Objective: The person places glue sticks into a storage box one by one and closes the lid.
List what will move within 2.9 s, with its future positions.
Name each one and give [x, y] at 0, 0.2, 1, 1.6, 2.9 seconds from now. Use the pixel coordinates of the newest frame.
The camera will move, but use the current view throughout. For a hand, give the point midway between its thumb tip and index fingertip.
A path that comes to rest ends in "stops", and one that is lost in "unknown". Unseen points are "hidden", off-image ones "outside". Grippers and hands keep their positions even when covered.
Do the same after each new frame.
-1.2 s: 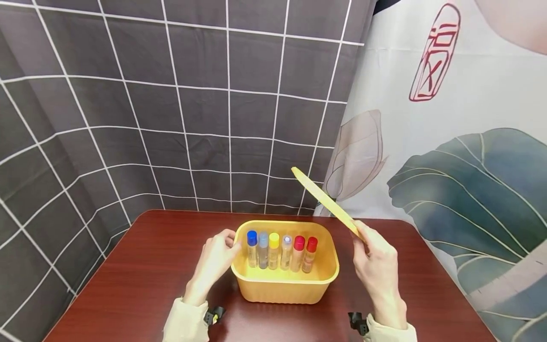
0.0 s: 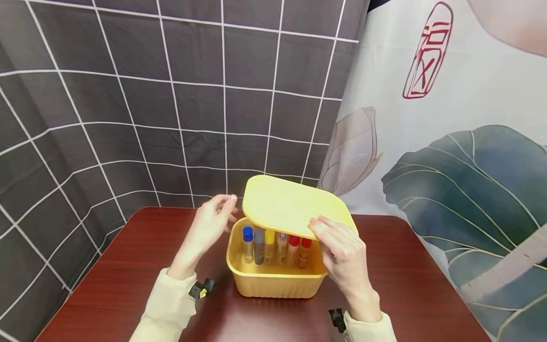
yellow plastic box lid: [297, 207] [289, 209] [283, 215] [284, 217] hidden
right hand: [318, 230] [311, 231] [332, 215] [338, 213] unknown

